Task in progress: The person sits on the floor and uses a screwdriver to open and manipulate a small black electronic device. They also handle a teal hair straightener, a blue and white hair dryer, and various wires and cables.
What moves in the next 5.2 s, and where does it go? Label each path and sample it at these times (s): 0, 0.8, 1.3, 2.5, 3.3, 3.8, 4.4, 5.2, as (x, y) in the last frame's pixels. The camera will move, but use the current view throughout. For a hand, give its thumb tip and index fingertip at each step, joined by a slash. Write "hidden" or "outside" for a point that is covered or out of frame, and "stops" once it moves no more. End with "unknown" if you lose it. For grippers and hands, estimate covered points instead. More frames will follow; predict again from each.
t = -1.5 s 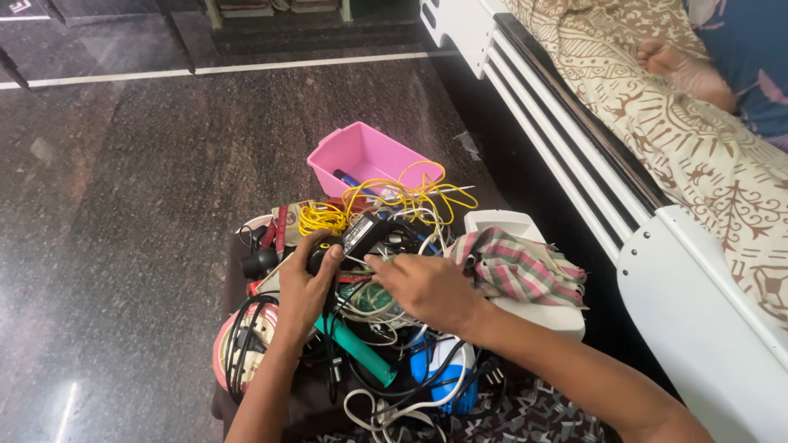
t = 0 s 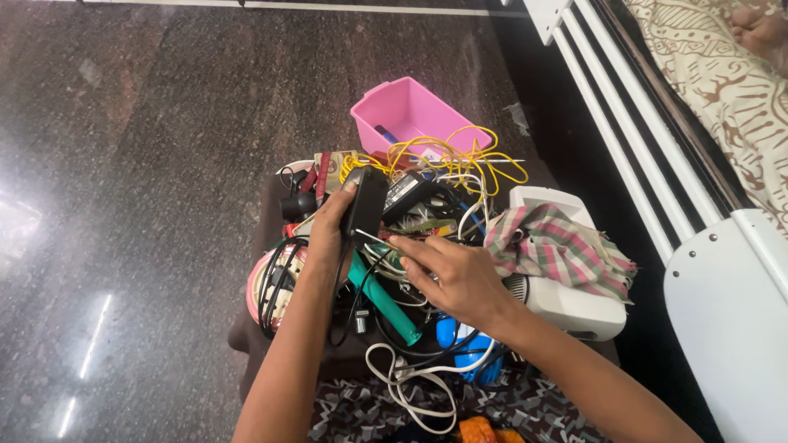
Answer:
small black electronic device with cord: (366, 203) (362, 209) (359, 206) (351, 191) (354, 191) (349, 196) (353, 200) (361, 214)
amber-handled screwdriver: (384, 242) (380, 252) (381, 255) (398, 237) (394, 241) (391, 242) (394, 246) (399, 234)
left hand: (348, 187)/(364, 192) (358, 195)/(359, 188) (357, 192)/(361, 187) (328, 184)/(343, 172) (340, 188)/(342, 168) (334, 191)/(338, 169) (339, 197)/(344, 175) (362, 217)/(363, 200)
right hand: (405, 263)/(392, 238) (396, 273)/(390, 248) (395, 268)/(391, 247) (409, 255)/(404, 233) (403, 260)/(398, 239) (396, 260)/(390, 246) (399, 253)/(384, 257) (397, 247)/(394, 223)

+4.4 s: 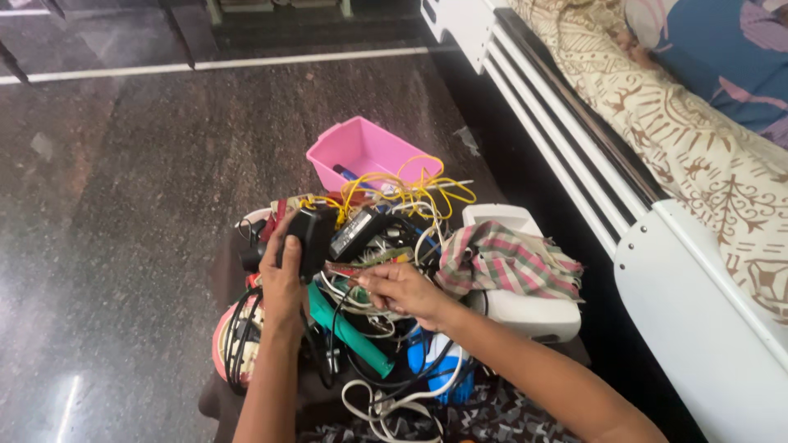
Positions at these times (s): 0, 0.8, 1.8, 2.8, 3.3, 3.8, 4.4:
small black electronic device with cord: (309, 239) (319, 252) (322, 264) (317, 263) (304, 272) (285, 254) (293, 258)
amber-handled screwdriver: (355, 278) (353, 266) (361, 232) (344, 239) (342, 252) (357, 236) (353, 240)
left hand: (294, 238)/(298, 216) (319, 254)/(321, 238) (322, 264)/(316, 241) (322, 266)/(313, 238) (310, 273)/(307, 250) (305, 259)/(269, 230) (310, 267)/(280, 232)
right hand: (360, 285)/(347, 290) (352, 278)/(347, 256) (358, 240)/(360, 226) (364, 254)/(351, 239) (376, 268)/(347, 251) (380, 234)/(368, 243) (380, 262)/(367, 242)

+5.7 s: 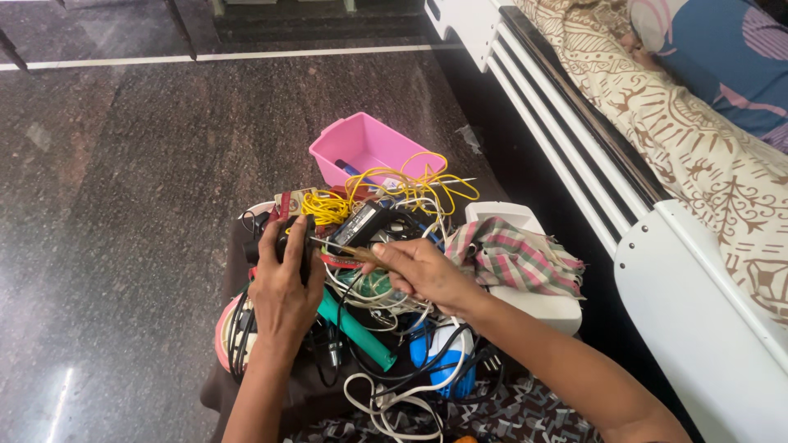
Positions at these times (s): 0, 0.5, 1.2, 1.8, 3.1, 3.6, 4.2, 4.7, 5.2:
amber-handled screwdriver: (356, 252) (366, 248) (341, 280) (351, 275) (349, 284) (348, 286) (345, 283) (381, 256) (363, 266)
left hand: (316, 251)/(299, 217) (295, 241)/(286, 213) (271, 229)/(279, 204) (301, 237)/(280, 210) (284, 231)/(267, 214) (288, 232)/(272, 212) (287, 233)/(274, 217) (266, 224)/(277, 216) (267, 226)/(281, 218)
right hand: (370, 251)/(356, 273) (379, 260)/(373, 236) (367, 293)/(359, 275) (357, 281)/(355, 269) (366, 297)/(358, 277) (358, 296)/(357, 282) (361, 296)/(355, 285) (388, 267)/(389, 249) (377, 276)/(377, 260)

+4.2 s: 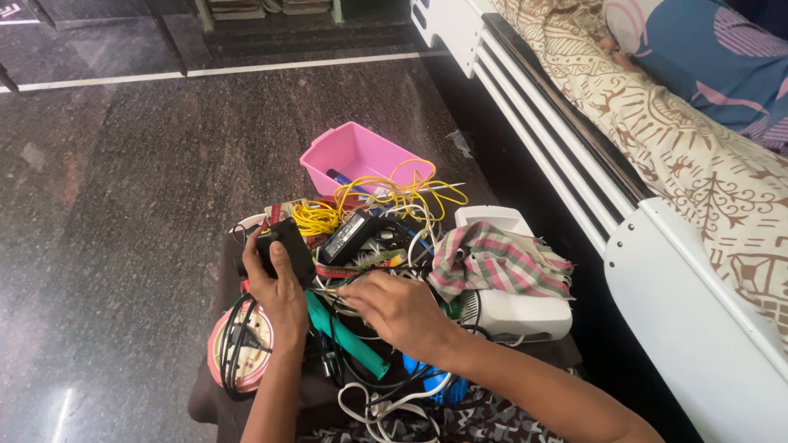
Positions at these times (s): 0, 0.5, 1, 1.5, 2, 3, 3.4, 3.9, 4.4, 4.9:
small black electronic device with cord: (287, 251) (285, 248) (286, 249) (294, 254) (315, 273) (297, 260) (296, 263) (346, 268) (294, 253) (315, 261)
amber-handled screwdriver: (335, 292) (370, 263) (353, 274) (348, 283) (351, 309) (363, 290) (366, 254) (365, 240) (380, 261) (393, 259)
left hand: (276, 244)/(264, 228) (255, 235)/(267, 227) (256, 237)/(270, 229) (270, 235)/(285, 230) (304, 249)/(316, 247) (270, 248)/(282, 236) (282, 249)/(276, 240) (327, 270)/(308, 249) (272, 260)/(282, 248) (303, 272)/(300, 256)
right hand: (352, 304)/(345, 293) (378, 274)/(378, 255) (367, 283)/(366, 267) (379, 294)/(356, 282) (382, 322)/(360, 307) (364, 296)/(367, 287) (373, 274)/(354, 262) (386, 260)/(372, 246) (408, 255)/(394, 250) (419, 236)/(418, 209)

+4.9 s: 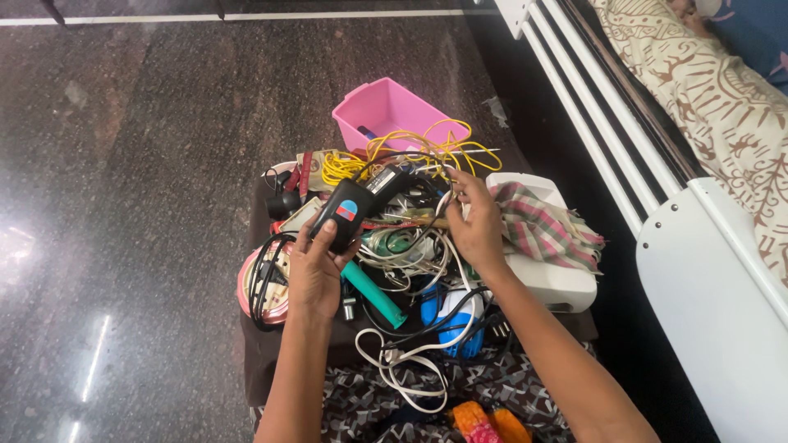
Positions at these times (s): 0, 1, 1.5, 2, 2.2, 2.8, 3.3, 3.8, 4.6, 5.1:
small black electronic device with cord: (342, 215) (388, 236) (387, 240) (366, 222) (353, 218) (291, 229) (333, 244) (321, 228) (326, 206) (348, 225)
left hand: (331, 224)/(328, 209) (374, 247)/(369, 222) (389, 254)/(378, 211) (363, 236)/(362, 196) (355, 227)/(341, 196) (251, 228)/(278, 215) (305, 227)/(315, 209) (281, 239)/(306, 219) (312, 225)/(312, 205) (360, 245)/(345, 223)
right hand: (448, 200)/(449, 172) (397, 258)/(385, 211) (391, 266)/(379, 218) (380, 240)/(372, 195) (374, 239)/(375, 187) (435, 197)/(418, 198) (373, 254)/(381, 240) (434, 188)/(427, 185) (363, 262)/(353, 244) (411, 249)/(409, 237)

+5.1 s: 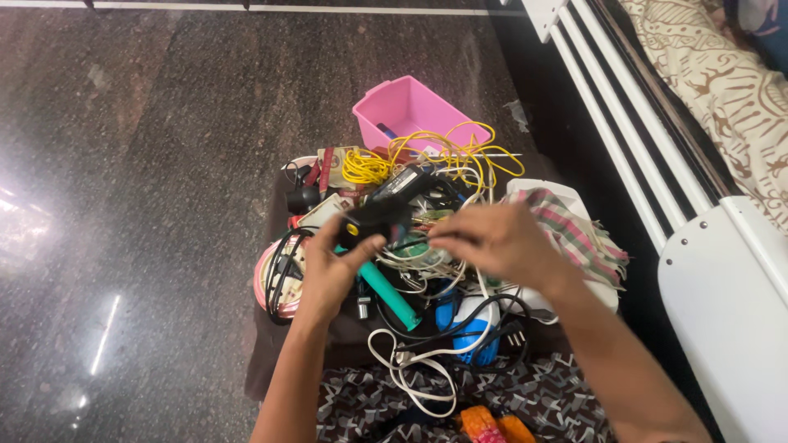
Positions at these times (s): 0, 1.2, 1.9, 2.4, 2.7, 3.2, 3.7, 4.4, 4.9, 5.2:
small black electronic device with cord: (374, 220) (371, 193) (372, 196) (394, 219) (384, 220) (345, 232) (251, 230) (296, 253) (294, 234) (285, 238)
round pink extension cord reel: (284, 277) (284, 277) (284, 277) (284, 277) (284, 277) (284, 277) (300, 265) (338, 289) (325, 289) (323, 290)
left hand: (385, 241)/(371, 218) (362, 218)/(350, 184) (377, 233)/(373, 201) (402, 270)/(415, 240) (388, 240)/(356, 198) (354, 253)/(319, 205) (253, 247)/(227, 210) (287, 250)/(288, 234) (291, 242)/(282, 223) (257, 233)/(247, 214)
right hand: (438, 249)/(437, 236) (392, 216)/(391, 210) (401, 228)/(398, 188) (412, 217)/(399, 209) (406, 225)/(396, 204) (366, 246)/(372, 202) (327, 288)/(340, 239) (367, 318)/(379, 256) (345, 312)/(360, 253) (435, 239)/(437, 222)

